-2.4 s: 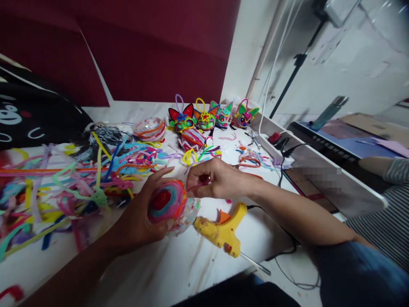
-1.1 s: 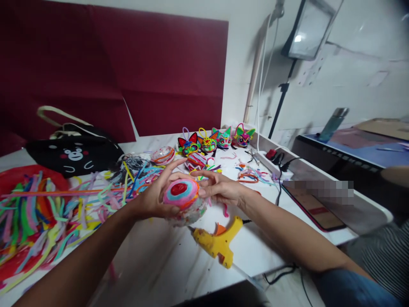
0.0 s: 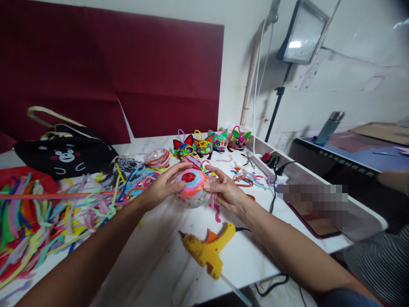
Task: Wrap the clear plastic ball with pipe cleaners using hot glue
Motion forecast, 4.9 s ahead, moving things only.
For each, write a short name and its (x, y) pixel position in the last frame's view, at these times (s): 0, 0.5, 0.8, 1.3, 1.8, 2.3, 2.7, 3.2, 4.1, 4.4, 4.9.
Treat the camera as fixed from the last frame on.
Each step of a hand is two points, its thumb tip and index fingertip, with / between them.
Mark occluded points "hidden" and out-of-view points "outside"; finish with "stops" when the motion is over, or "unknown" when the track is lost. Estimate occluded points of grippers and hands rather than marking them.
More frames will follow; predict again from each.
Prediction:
clear plastic ball wrapped with colorful pipe cleaners: (192, 187) (189, 191) (184, 195) (178, 201) (176, 207) (165, 197) (163, 197) (167, 202) (173, 206) stops
yellow hot glue gun: (208, 251) (208, 251) (208, 251) (208, 251) (208, 251) (206, 254) (210, 254) (215, 211) (215, 223) (215, 225) (218, 221)
left hand: (191, 183)/(195, 168) (199, 195)/(192, 174) (194, 200)/(187, 178) (186, 206)/(180, 186) (181, 212)/(179, 193) (170, 198)/(166, 183) (169, 198)/(164, 184) (173, 206)/(171, 187) (178, 211)/(176, 190) stops
right hand: (203, 188)/(206, 167) (197, 197)/(203, 170) (194, 206)/(198, 173) (188, 205)/(196, 186) (191, 202)/(196, 200) (228, 253)/(207, 239) (221, 250)/(215, 248) (214, 216)/(209, 213) (213, 223)/(216, 227) (213, 225)/(215, 228) (215, 223)/(220, 224)

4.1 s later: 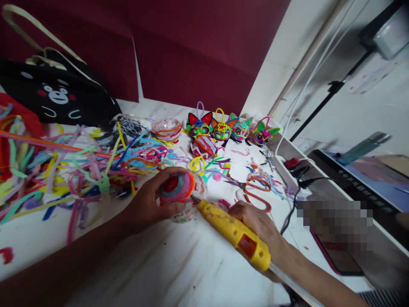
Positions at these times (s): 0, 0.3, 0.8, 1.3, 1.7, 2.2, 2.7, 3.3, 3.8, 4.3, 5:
clear plastic ball wrapped with colorful pipe cleaners: (181, 194) (181, 195) (182, 196) (182, 197) (183, 198) (183, 199) (183, 198) (184, 199) stops
yellow hot glue gun: (234, 233) (234, 235) (237, 230) (237, 237) (240, 232) (244, 227) (243, 230) (242, 233) (243, 236) (243, 235) (239, 244)
left hand: (188, 203)/(187, 174) (189, 204)/(189, 175) (188, 206)/(190, 176) (189, 206)/(190, 177) (187, 210)/(191, 178) (186, 212)/(190, 177) (184, 208)/(189, 174) (185, 210)/(190, 174) (184, 212)/(187, 171) stops
right hand: (232, 232)/(232, 236) (231, 234)/(231, 237) (234, 233)/(237, 233) (232, 237)/(237, 240) (237, 236)/(241, 235) (241, 228)/(244, 230) (240, 234)/(245, 234) (239, 235)/(243, 235) (238, 233)/(240, 236) (240, 233)/(244, 237) (239, 233)/(243, 246)

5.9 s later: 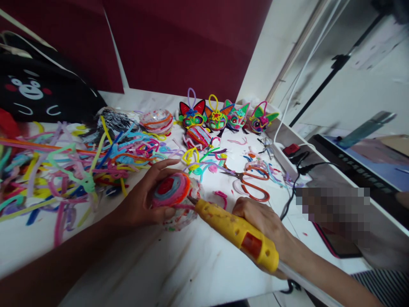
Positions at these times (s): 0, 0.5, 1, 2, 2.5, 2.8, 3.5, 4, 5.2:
clear plastic ball wrapped with colorful pipe cleaners: (174, 198) (175, 198) (174, 198) (175, 198) (174, 195) (174, 196) (174, 197) (176, 198) (156, 172)
yellow hot glue gun: (237, 234) (238, 233) (239, 230) (238, 225) (237, 229) (236, 229) (236, 231) (234, 239) (222, 209)
left hand: (176, 211)/(177, 163) (175, 212)/(178, 163) (174, 212)/(178, 163) (176, 214)/(178, 164) (176, 208)/(176, 160) (176, 209)/(176, 161) (178, 211)/(176, 161) (180, 210)/(178, 161) (160, 179)/(149, 143)
right hand: (237, 223)/(239, 234) (234, 222)/(239, 231) (234, 224)/(240, 230) (235, 224)/(241, 225) (234, 230)/(239, 231) (233, 227)/(237, 231) (233, 232)/(240, 233) (236, 227)/(239, 239) (231, 219)/(228, 213)

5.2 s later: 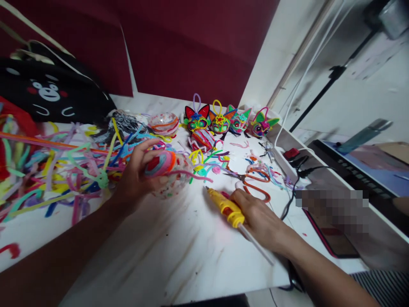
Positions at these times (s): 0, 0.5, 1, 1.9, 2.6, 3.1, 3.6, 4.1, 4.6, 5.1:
clear plastic ball wrapped with colorful pipe cleaners: (166, 171) (172, 180) (178, 187) (183, 201) (190, 229) (190, 239) (198, 196) (189, 179) stops
yellow hot glue gun: (226, 207) (219, 226) stops
left hand: (170, 177)/(160, 143) (176, 188)/(167, 147) (182, 199)/(175, 152) (187, 216)/(190, 165) (190, 256)/(210, 180) (181, 260)/(216, 204) (187, 210)/(172, 152) (194, 200)/(178, 158) (194, 195)/(182, 161) (193, 198)/(184, 164)
right hand: (234, 218)/(231, 212) (220, 213)/(220, 185) (216, 178)/(215, 182) (207, 182)/(206, 188) (210, 229)/(213, 193) (215, 245)/(201, 201) (228, 216)/(216, 173) (193, 211)/(202, 182) (191, 203)/(195, 183) (193, 201)/(197, 191)

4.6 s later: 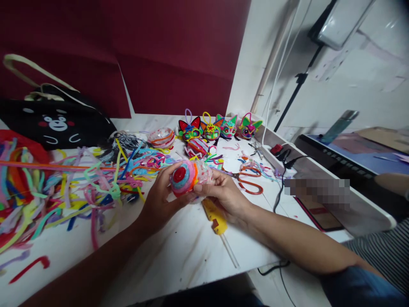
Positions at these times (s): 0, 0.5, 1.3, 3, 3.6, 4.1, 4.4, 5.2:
yellow hot glue gun: (215, 217) (215, 217) (215, 217) (230, 203) (230, 203) (231, 204) (231, 204) (230, 207)
right hand: (193, 192)/(194, 180) (194, 191)/(197, 186) (200, 197)/(205, 189) (228, 209)/(226, 205) unknown

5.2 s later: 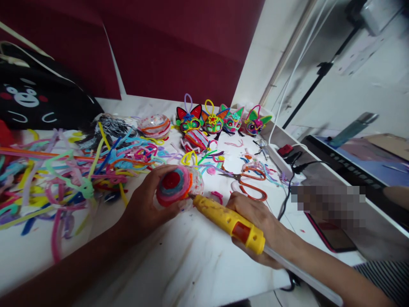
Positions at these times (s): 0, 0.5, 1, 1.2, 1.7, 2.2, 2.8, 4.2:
clear plastic ball wrapped with colorful pipe cleaners: (178, 186) (178, 187) (180, 188) (180, 189) (180, 190) (182, 192) (180, 194) (179, 196)
yellow hot glue gun: (229, 223) (236, 212) (232, 222) (234, 220) (235, 216) (236, 218) (239, 212) (236, 218)
left hand: (185, 199)/(177, 169) (182, 196)/(176, 170) (185, 199)/(179, 172) (185, 201)/(180, 173) (186, 202)/(183, 174) (186, 203)/(184, 176) (180, 202)/(183, 177) (178, 203)/(183, 181)
right hand: (229, 226)/(233, 226) (236, 219)/(236, 217) (236, 232)/(234, 227) (237, 227)/(234, 222) (237, 228)/(236, 223) (238, 230)/(238, 225) (237, 224)/(243, 221) (238, 228)/(238, 223)

